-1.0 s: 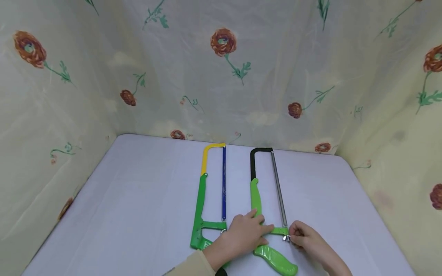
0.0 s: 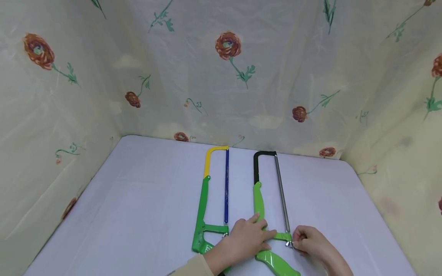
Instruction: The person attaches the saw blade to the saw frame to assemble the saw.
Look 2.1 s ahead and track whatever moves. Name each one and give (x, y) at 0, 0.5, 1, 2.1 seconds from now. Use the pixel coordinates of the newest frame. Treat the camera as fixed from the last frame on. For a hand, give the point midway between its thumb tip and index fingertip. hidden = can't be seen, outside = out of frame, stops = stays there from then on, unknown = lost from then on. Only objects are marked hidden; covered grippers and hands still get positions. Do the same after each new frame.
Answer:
left hand: (280, 234) (280, 233) (280, 234) (271, 225)
right hand: (297, 236) (296, 236) (295, 235) (295, 216)

